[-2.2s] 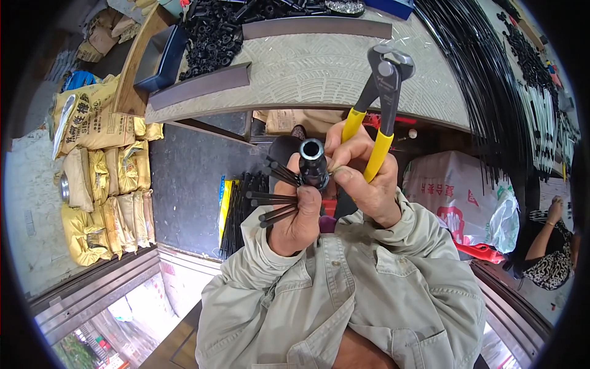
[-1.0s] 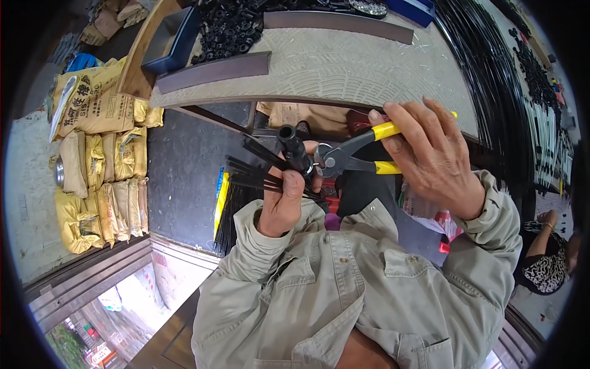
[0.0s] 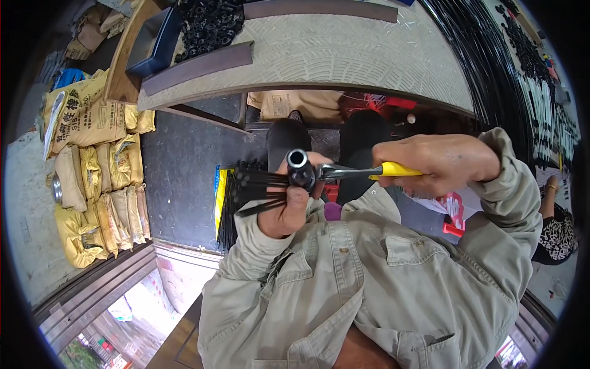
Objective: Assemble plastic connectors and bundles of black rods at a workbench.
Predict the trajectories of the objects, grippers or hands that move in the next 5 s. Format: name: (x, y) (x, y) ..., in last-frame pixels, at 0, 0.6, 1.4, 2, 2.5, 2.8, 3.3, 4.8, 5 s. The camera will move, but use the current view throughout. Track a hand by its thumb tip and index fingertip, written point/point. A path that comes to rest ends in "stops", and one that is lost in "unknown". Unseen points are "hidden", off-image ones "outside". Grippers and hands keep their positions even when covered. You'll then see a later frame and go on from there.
yellow-handled end-cutting pliers: (364, 172) (378, 48) stops
black rod bundle with tubular connector: (284, 180) (222, 172) (318, 148) (300, 155) (295, 138) (294, 119) (368, 109) (359, 108) (353, 108)
round black plastic connector cap: hidden hidden hidden hidden hidden (254, 27) (381, 80) (371, 97) (364, 95)
left hand: (301, 193)/(322, 160) (164, 203)/(184, 139) (325, 153)/(316, 135) (316, 168)/(312, 148) (305, 149)/(307, 128) (305, 128)/(298, 105) (385, 120)/(376, 95) (370, 121)/(359, 84) (363, 120)/(351, 83)
right hand: (405, 186)/(387, 179) (345, 185)/(331, 170) (307, 170)/(305, 152) (320, 139)/(315, 134) (242, 27)/(231, 24) (263, 23)/(249, 4) (398, 85)/(388, 74) (373, 112)/(384, 94) (368, 109)/(378, 90)

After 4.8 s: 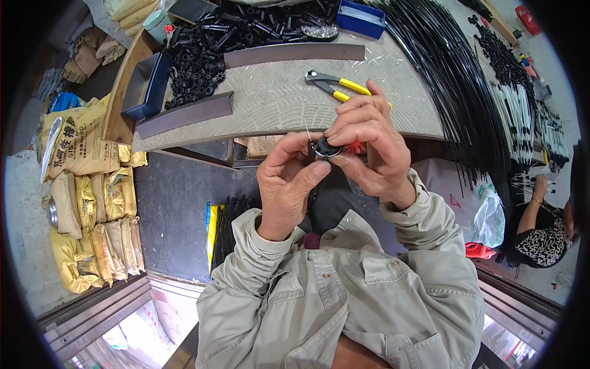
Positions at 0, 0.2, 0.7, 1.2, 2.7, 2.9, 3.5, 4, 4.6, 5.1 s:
yellow-handled end-cutting pliers: (339, 87) (339, 87) (339, 87) (339, 87) (339, 87) (339, 87) (335, 88) (298, 146) (318, 167) (318, 204)
black rod bundle with tubular connector: (318, 157) (312, 157) (294, 188) (267, 215) (244, 227) (256, 227) (266, 213) (275, 207) (261, 209) (270, 223)
round black plastic connector cap: (326, 147) (320, 146) (285, 161) (265, 200) (235, 225) (248, 225) (258, 206) (268, 200) (255, 202) (265, 218)
left hand: (328, 167)/(317, 135) (321, 167)/(311, 135) (271, 177)/(272, 151) (249, 210)/(263, 185) (248, 229)/(238, 203) (261, 229)/(250, 206) (247, 219)/(278, 188) (261, 211)/(287, 200) (242, 216)/(274, 200) (283, 238)/(277, 181)
right hand: (330, 159)/(336, 143) (326, 157)/(329, 141) (303, 186)/(304, 168) (277, 216)/(282, 199) (274, 217)/(261, 209) (275, 219)/(262, 209) (343, 98)/(356, 89) (295, 191)/(284, 178) (333, 165)/(310, 144) (353, 224)/(350, 201)

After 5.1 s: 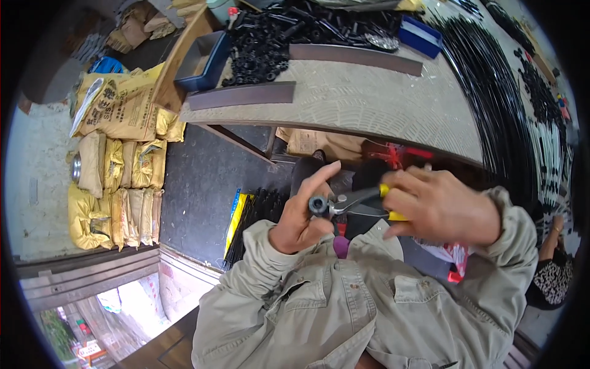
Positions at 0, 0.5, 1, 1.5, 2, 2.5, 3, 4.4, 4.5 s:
yellow-handled end-cutting pliers: (369, 201) (382, 197) (382, 216) (382, 207) (370, 172) (374, 26) (374, 28) (402, 166) (404, 168)
black rod bundle with tubular connector: (322, 211) (334, 219) (335, 221) (338, 212) (314, 184) (313, 187) (310, 182) (335, 213) (335, 214)
round black plastic connector cap: (318, 205) (329, 215) (332, 217) (334, 208) (301, 178) (307, 181) (299, 175) (333, 207) (334, 208)
left hand: (334, 227)/(334, 172) (362, 238)/(355, 193) (356, 248)/(364, 199) (361, 241)/(358, 192) (304, 185)/(319, 158) (302, 186)/(323, 167) (295, 178)/(317, 163) (324, 213)/(348, 195) (325, 214)/(348, 197)
right hand: (397, 227)/(398, 204) (408, 205)/(395, 183) (406, 243)/(396, 203) (408, 223)/(399, 200) (370, 191)/(363, 192) (382, 46)/(387, 42) (383, 42)/(386, 39) (345, 216)/(352, 204) (345, 217)/(351, 204)

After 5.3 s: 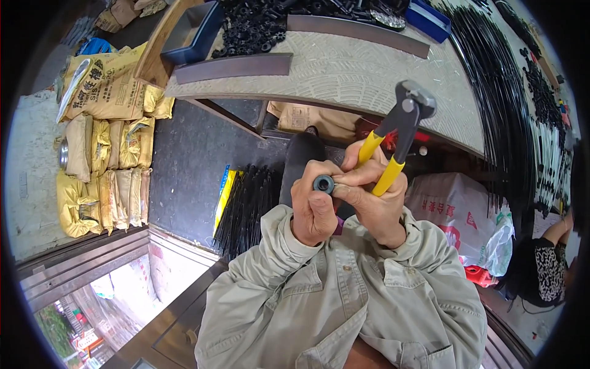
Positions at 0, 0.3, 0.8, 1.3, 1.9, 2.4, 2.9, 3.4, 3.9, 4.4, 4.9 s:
yellow-handled end-cutting pliers: (392, 138) (362, 176) (366, 179) (359, 181) (381, 195) (420, 82) (433, 88) stops
black rod bundle with tubular connector: (324, 190) (296, 185) (310, 191) (305, 191) (314, 200) (159, 233) hidden hidden hidden hidden hidden
round black plastic connector cap: (323, 184) (292, 179) (308, 186) (302, 185) (310, 193) (85, 268) hidden hidden hidden hidden hidden
bundle of thin black rods: hidden hidden hidden hidden hidden hidden hidden hidden (529, 89) hidden outside
left hand: (318, 196)/(338, 175) (279, 186)/(317, 172) (298, 196)/(328, 173) (298, 197)/(322, 163) (297, 204)/(331, 184) (88, 291)/(90, 240) (242, 178)/(231, 167) (316, 179)/(308, 156) (315, 181)/(312, 163) (317, 178)/(314, 161) (479, 37)/(468, 24)
right hand: (333, 203)/(337, 182) (373, 186)/(367, 170) (403, 181)/(388, 156) (400, 196)/(386, 171) (416, 218)/(404, 208) (423, 96)/(423, 78) (469, 96)/(477, 92) (473, 96)/(479, 96) (523, 80)/(526, 89) unknown

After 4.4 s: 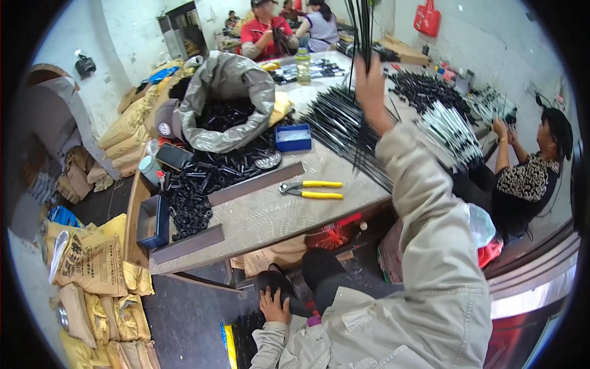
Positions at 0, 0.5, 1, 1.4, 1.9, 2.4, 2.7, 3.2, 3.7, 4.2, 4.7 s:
bundle of thin black rods: (363, 65) (278, 114) (252, 159) (254, 168) (257, 171) (262, 175) (262, 176) (236, 176) (258, 178) (234, 214) (247, 204)
left hand: (289, 300)/(280, 289) (294, 158)/(291, 149) (252, 155)/(262, 140) (247, 158)/(258, 147) (254, 163)/(265, 153) (257, 161)/(265, 153) (264, 159)/(262, 153) (248, 165)/(243, 152) (263, 164)/(262, 157) (239, 197)/(241, 186) (240, 164)/(239, 152)
right hand: (356, 61)/(360, 62) (288, 137)/(292, 134) (283, 195)/(274, 197) (277, 194)/(271, 190) (273, 189)/(274, 192) (276, 190)/(275, 189) (281, 183)/(279, 184) (359, 120)/(358, 123) (279, 210)/(268, 214) (277, 259)/(265, 262) (285, 269)/(278, 268)

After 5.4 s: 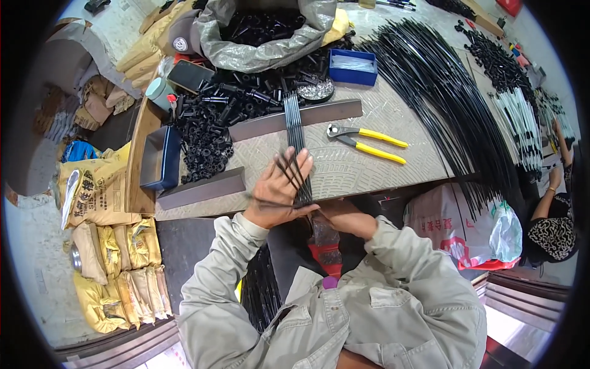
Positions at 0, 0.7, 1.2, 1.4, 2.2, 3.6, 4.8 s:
left hand: (315, 205)/(310, 159) (298, 187)/(314, 159) (308, 202)/(313, 159) (307, 194)/(311, 159) (293, 185)/(307, 159) (321, 208)/(308, 155) (319, 214)/(305, 155)
right hand: (316, 219)/(312, 204) (289, 83)/(297, 84) (358, 61)/(355, 60) (359, 60)/(357, 60) (320, 100)/(306, 96) (322, 91)/(319, 90) (317, 92)/(313, 92)

